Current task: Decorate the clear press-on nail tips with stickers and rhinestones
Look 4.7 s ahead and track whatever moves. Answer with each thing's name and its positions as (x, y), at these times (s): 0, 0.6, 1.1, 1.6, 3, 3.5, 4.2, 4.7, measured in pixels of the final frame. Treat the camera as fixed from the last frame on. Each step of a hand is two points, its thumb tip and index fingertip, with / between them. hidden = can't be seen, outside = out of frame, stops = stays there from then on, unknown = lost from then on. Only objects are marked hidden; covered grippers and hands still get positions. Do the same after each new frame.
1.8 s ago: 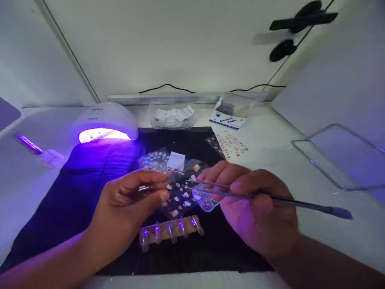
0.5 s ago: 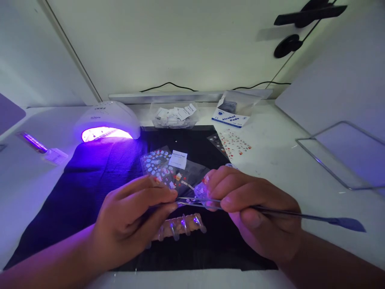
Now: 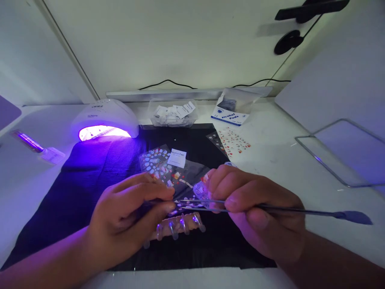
purple tweezers with spatula end: (272, 209) (278, 223) (295, 209) (289, 211) (290, 225) (283, 233) (278, 236) (279, 239)
clear cartoon sticker sheet: (185, 189) (183, 183) (188, 176) (186, 183) (180, 189) (178, 195) (179, 208) (178, 218)
left hand: (166, 200)/(178, 200) (172, 199)/(173, 183) (168, 195)/(170, 166) (169, 201)/(173, 187) (168, 193)/(171, 182) (174, 202)/(181, 188) (177, 210)/(183, 199) (177, 216)/(183, 207)
right hand: (252, 217)/(225, 216) (250, 227)/(223, 218) (270, 208)/(239, 203) (272, 219)/(240, 217) (265, 225)/(232, 223) (260, 238)/(226, 236) (256, 240)/(225, 235) (257, 243)/(225, 241)

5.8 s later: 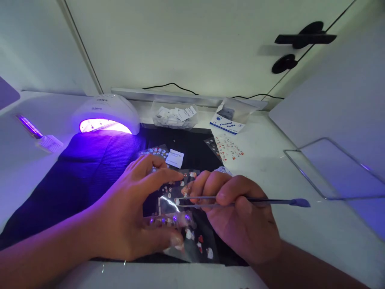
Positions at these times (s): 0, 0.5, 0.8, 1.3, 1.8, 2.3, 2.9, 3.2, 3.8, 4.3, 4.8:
purple tweezers with spatula end: (245, 201) (245, 206) (250, 211) (254, 218) (257, 213) (255, 209) (254, 213) (256, 214) (243, 189) (233, 193) (228, 191)
clear cartoon sticker sheet: (182, 214) (175, 213) (176, 207) (173, 194) (176, 201) (176, 204) (179, 208) (179, 209) (176, 201) (179, 199) (176, 188)
left hand: (184, 235)/(187, 180) (178, 220)/(184, 178) (184, 224)/(189, 174) (171, 196)/(184, 183) (170, 200)/(179, 195) (167, 201)/(174, 198) (167, 205)/(180, 201) (165, 207)/(179, 203) (168, 196)/(174, 187) (172, 201)/(184, 187) (165, 189)/(177, 175)
right hand: (244, 201)/(224, 208) (237, 203)/(218, 213) (240, 210)/(219, 216) (239, 216)/(217, 219) (248, 214)/(223, 213) (238, 205)/(218, 208) (236, 212)/(215, 214) (233, 216)/(215, 219) (237, 182)/(226, 190) (234, 184)/(220, 195) (230, 180)/(217, 193)

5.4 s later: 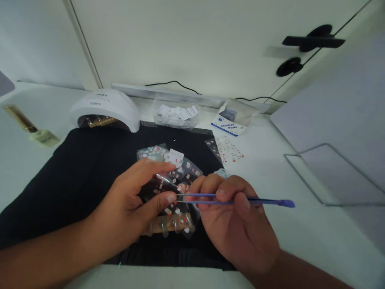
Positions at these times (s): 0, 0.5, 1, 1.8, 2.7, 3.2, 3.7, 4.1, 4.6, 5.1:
purple tweezers with spatula end: (236, 200) (247, 209) (259, 216) (302, 165) (291, 166) (293, 168) (307, 195) (317, 194) (307, 198) (287, 212)
clear cartoon sticker sheet: (177, 191) (175, 187) (182, 192) (220, 147) (216, 148) (217, 151) (219, 176) (216, 167) (207, 167) (198, 167)
wooden strip holding nail tips: (102, 122) (102, 122) (102, 122) hidden hidden hidden outside stops
left hand: (170, 191)/(176, 171) (173, 200)/(176, 180) (172, 197)/(175, 176) (105, 127)/(101, 123) unknown
right hand: (241, 189)/(225, 201) (241, 200)/(221, 209) (245, 203)/(225, 209) (289, 147)/(269, 154) (280, 149)/(263, 156) (287, 154)/(268, 160) (289, 187)/(270, 187) (291, 193)/(275, 188) (289, 197)/(264, 191) (272, 209)/(246, 208)

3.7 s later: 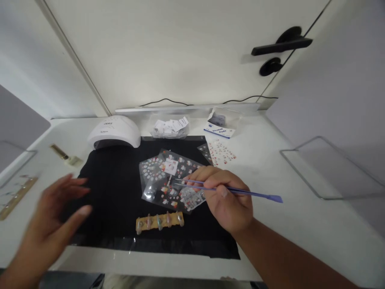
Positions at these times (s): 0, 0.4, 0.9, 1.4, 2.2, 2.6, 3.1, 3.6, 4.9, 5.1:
purple tweezers with spatula end: (227, 189) (233, 188) (220, 191) (208, 201) (215, 195) (208, 202) (216, 192) (208, 192) (209, 198) (200, 197)
clear cartoon sticker sheet: (176, 181) (179, 175) (174, 175) (167, 176) (168, 176) (164, 178) (161, 178) (166, 183) stops
left hand: (96, 201)/(83, 170) (166, 191)/(170, 167) (164, 194)/(166, 170) (159, 184)/(157, 168) (161, 186)/(154, 161) (167, 192)/(168, 178) (164, 191)/(163, 174) (165, 193)/(166, 178) (163, 186)/(168, 183) (163, 184)/(168, 181)
right hand: (220, 185)/(206, 186) (222, 189)/(208, 187) (216, 191)/(198, 189) (204, 200)/(187, 200) (215, 189)/(199, 191) (208, 196)/(191, 199) (215, 185)/(200, 188) (206, 192)/(191, 195) (202, 197)/(189, 194) (197, 193)/(186, 193)

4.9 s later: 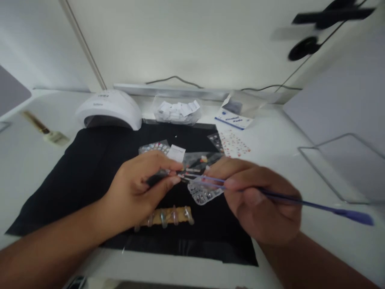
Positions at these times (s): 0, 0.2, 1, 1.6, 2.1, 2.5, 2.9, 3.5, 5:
purple tweezers with spatula end: (272, 196) (257, 193) (275, 196) (288, 188) (302, 203) (303, 210) (305, 213) (300, 217) (308, 219)
left hand: (176, 173)/(185, 170) (177, 171)/(184, 168) (177, 174)/(184, 170) (177, 178)/(186, 160) (180, 183)/(189, 167) (183, 189)/(199, 171) (178, 182)/(191, 176) (179, 181)/(190, 180) (179, 185)/(193, 187)
right hand: (252, 193)/(230, 187) (245, 187)/(227, 185) (254, 190)/(232, 186) (275, 185)/(250, 184) (275, 200)/(250, 197) (269, 206)/(243, 199) (264, 211)/(239, 204) (260, 212)/(235, 208) (266, 216)/(237, 207)

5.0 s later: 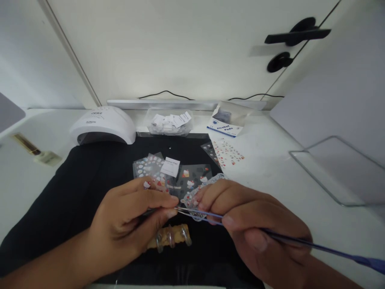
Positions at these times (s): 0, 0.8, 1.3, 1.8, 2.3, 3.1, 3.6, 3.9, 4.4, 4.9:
purple tweezers with spatula end: (283, 238) (282, 233) (278, 231) (273, 221) (246, 197) (168, 224) (162, 224) (160, 223) (161, 222) (164, 220)
clear cartoon sticker sheet: (180, 191) (181, 192) (181, 192) (177, 190) (148, 168) (136, 179) stops
left hand: (168, 204)/(181, 206) (161, 208)/(177, 217) (169, 208)/(180, 209) (168, 203)/(178, 198) (145, 170)/(148, 159) (124, 255)/(132, 223) (126, 246)/(128, 234) (125, 245)/(128, 235) (125, 246)/(128, 235) (122, 243)/(129, 236)
right hand: (248, 236)/(218, 230) (256, 238)/(225, 235) (255, 232)/(224, 230) (243, 214)/(221, 209) (225, 186)/(214, 190) (145, 222)/(134, 235) (142, 226)/(130, 235) (140, 225)/(130, 232) (143, 223)/(132, 231) (146, 222)/(134, 230)

